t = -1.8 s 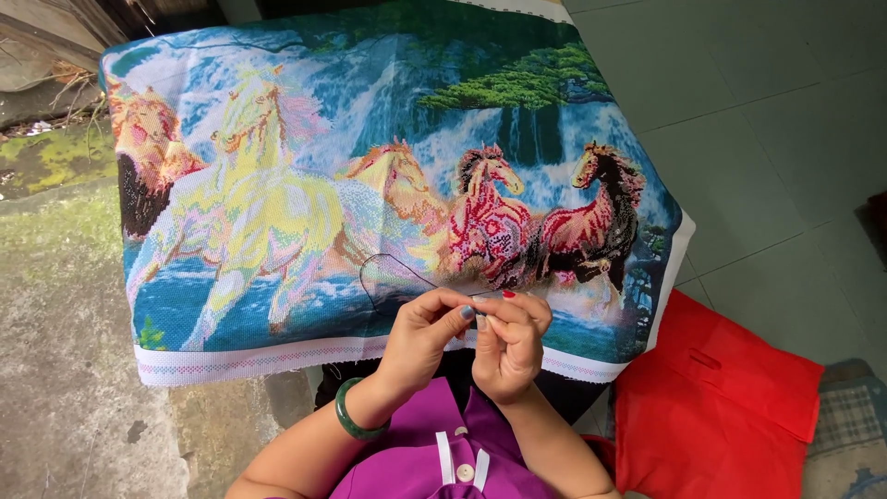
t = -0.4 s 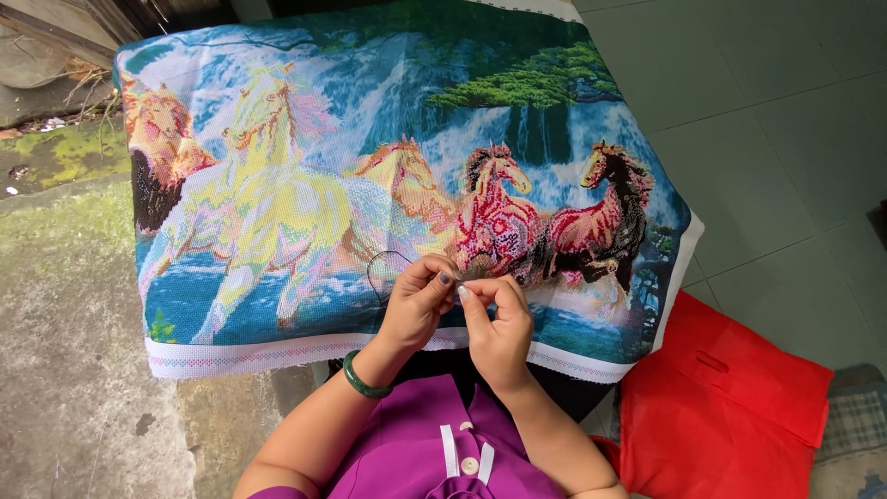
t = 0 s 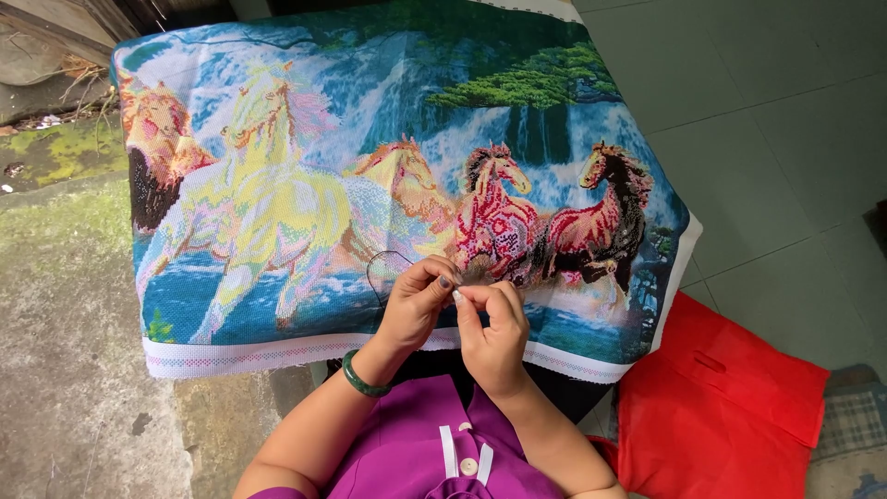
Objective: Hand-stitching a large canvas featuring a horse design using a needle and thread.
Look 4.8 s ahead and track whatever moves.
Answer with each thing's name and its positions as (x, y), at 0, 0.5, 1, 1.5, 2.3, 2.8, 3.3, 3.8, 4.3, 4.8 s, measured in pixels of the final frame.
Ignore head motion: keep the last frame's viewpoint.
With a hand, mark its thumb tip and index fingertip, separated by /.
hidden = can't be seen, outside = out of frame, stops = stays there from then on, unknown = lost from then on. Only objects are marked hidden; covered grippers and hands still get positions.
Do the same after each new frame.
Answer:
dark embroidery thread: (388, 255) (389, 255) (391, 255) (392, 256) (391, 257) (423, 256) (432, 276) (399, 263) (414, 294) (397, 267)
small sewing needle: (456, 288) (455, 294) (455, 300) (455, 304) (458, 300) (463, 293) (444, 269) (475, 267) (454, 284) (472, 307)
left hand: (452, 273)/(454, 281) (453, 280)/(453, 287) (450, 286)/(452, 294) (450, 291)/(450, 297) (445, 281)/(448, 289) (410, 259)/(416, 266) (410, 265)/(418, 274) (353, 298)/(365, 299) (395, 306)/(409, 260) (458, 308)/(458, 292)
right hand: (461, 292)/(461, 294) (462, 298)/(461, 299) (462, 305)/(460, 304) (462, 309)/(460, 310) (466, 302)/(465, 304) (470, 293)/(469, 294) (451, 291)/(446, 269) (489, 282)/(474, 269) (470, 299)/(459, 284) (477, 312)/(484, 293)

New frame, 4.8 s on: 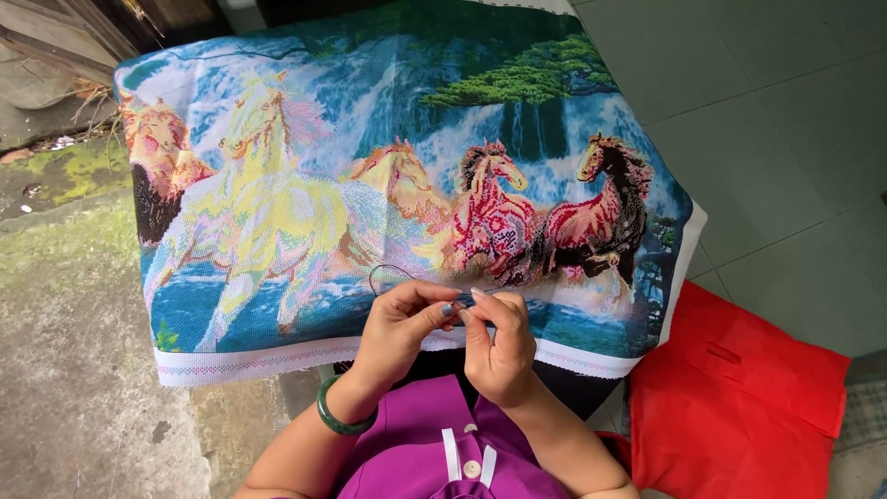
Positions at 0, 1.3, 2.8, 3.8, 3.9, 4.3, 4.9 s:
left hand: (452, 306)/(453, 290) (449, 285)/(449, 290) (447, 297)/(445, 302) (443, 302)/(444, 305) (443, 302)/(444, 304) (445, 301)/(444, 303) (450, 299)/(450, 301)
right hand: (469, 309)/(474, 290) (457, 306)/(457, 303) (454, 313)/(449, 309) stops

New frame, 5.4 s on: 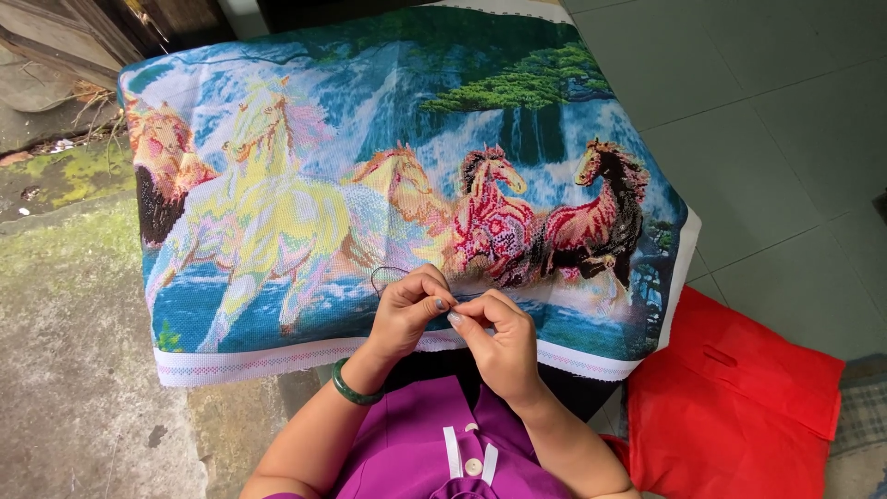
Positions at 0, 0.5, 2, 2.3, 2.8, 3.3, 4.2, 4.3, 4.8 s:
dark embroidery thread: (389, 269) (388, 268) (401, 276) (401, 276) (405, 277) (406, 277) (393, 352) (381, 363) (277, 411)
small sewing needle: (452, 310) (452, 306) (444, 304) (444, 304) (444, 303) (449, 297) (455, 291) (457, 289) (487, 292)
left hand: (450, 298)/(452, 303) (448, 299)/(452, 299) (434, 311)/(436, 308) (435, 314)/(435, 307) (429, 313)/(431, 316) (426, 322)/(428, 325) (269, 465)/(279, 469) outside unknown
right hand: (455, 314)/(455, 311) (453, 311)/(453, 309) (452, 308)/(447, 305) (450, 309)/(446, 306) (450, 309)/(446, 306) (455, 304)/(450, 302) (460, 298)/(458, 295) (465, 296)/(462, 292) (498, 297)/(490, 296)

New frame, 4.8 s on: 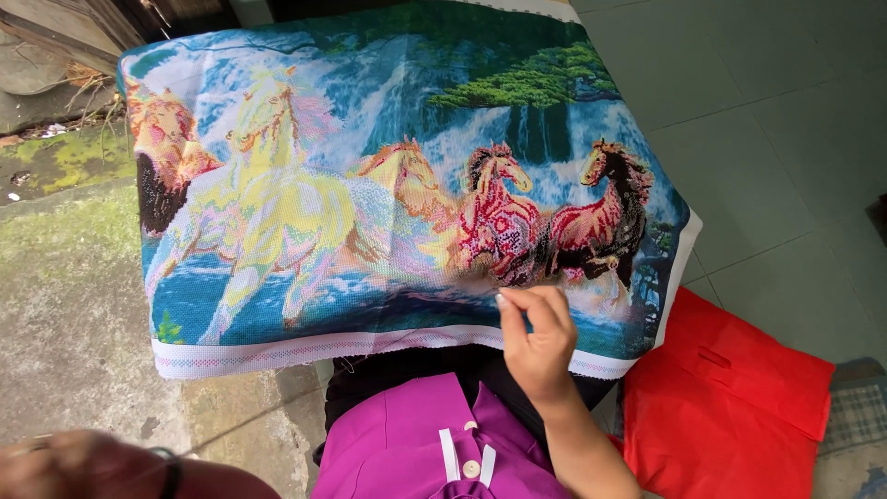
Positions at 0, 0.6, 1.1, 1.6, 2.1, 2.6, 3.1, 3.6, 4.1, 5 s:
dark embroidery thread: (284, 405) (348, 331) (476, 277) (494, 268) (474, 286) (441, 307) (533, 278) (595, 360) (584, 417) (459, 337)
small sewing needle: (496, 290) (573, 284) (565, 244) (559, 226) (677, 204) (703, 163) (788, 197) (769, 468) (746, 393) (512, 274)
right hand: (506, 295)/(499, 293) (590, 292)/(581, 291) (576, 244)/(571, 244) (570, 223)/(564, 224) (696, 205)/(696, 213) (716, 164)/(728, 167) (798, 203)/(808, 205) (794, 467)/(791, 460) (759, 399)/(760, 394) (523, 280)/(522, 274)

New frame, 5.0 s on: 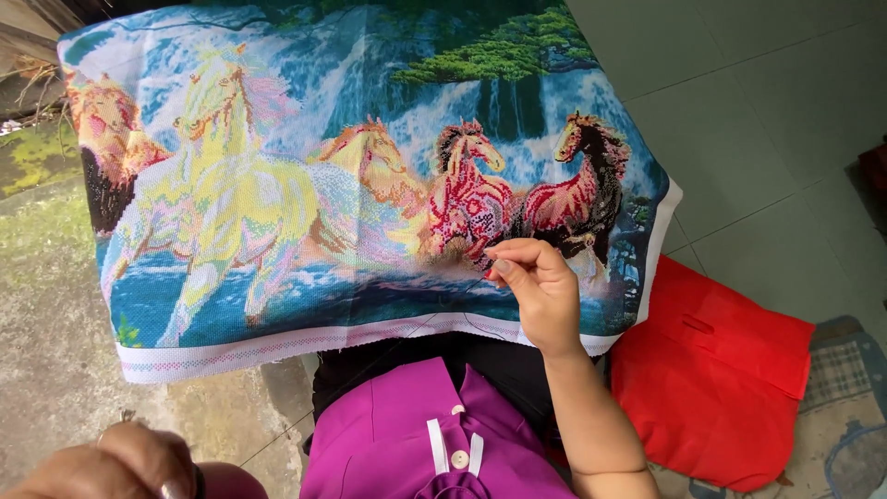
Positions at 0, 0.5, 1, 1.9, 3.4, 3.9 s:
dark embroidery thread: (437, 326) (471, 308) (456, 300) (482, 297) (449, 269) (462, 277)
small sewing needle: (489, 258) (477, 252) (482, 247) (492, 288) (484, 256) (472, 259)
right hand: (500, 264)/(499, 258) (497, 252)/(494, 249) (498, 248)/(497, 245) (515, 300)/(508, 301) (493, 259)/(491, 259) (482, 257)/(476, 260)

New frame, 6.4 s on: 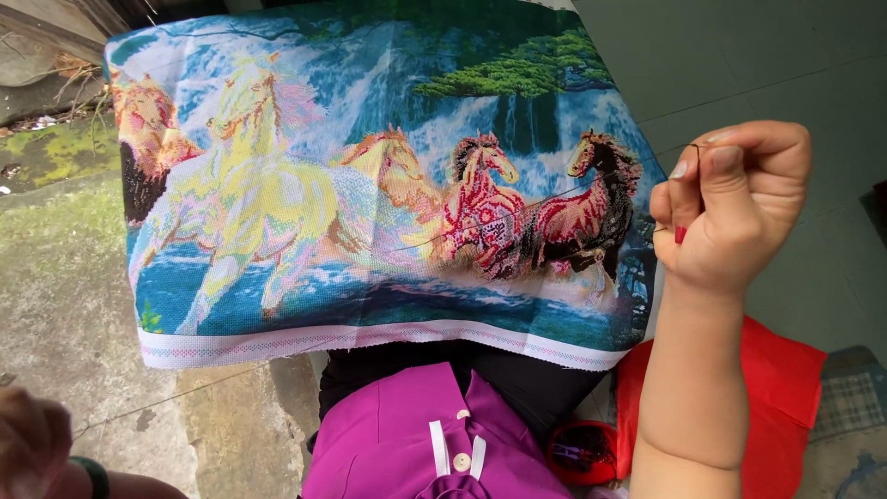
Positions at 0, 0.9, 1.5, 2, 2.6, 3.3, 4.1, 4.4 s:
dark embroidery thread: (478, 227) (486, 289) (445, 241) (428, 239) stops
small sewing needle: (696, 150) (530, 197) (453, 220) (449, 232) (441, 261) (445, 268) (442, 271) (439, 276)
left hand: (11, 444)/(7, 482) (398, 305)/(403, 308) (448, 272)/(453, 273) (413, 269)/(417, 269) (425, 257)/(430, 257) (419, 261)/(431, 263) (423, 262)/(432, 269) (426, 267)/(438, 278)
right hand: (725, 137)/(724, 151) (520, 188)/(523, 190) (464, 220)/(468, 225) (462, 226)/(466, 230) (460, 265)/(461, 271) (460, 272)/(459, 277) (451, 269)/(455, 275) (440, 275)/(446, 284)

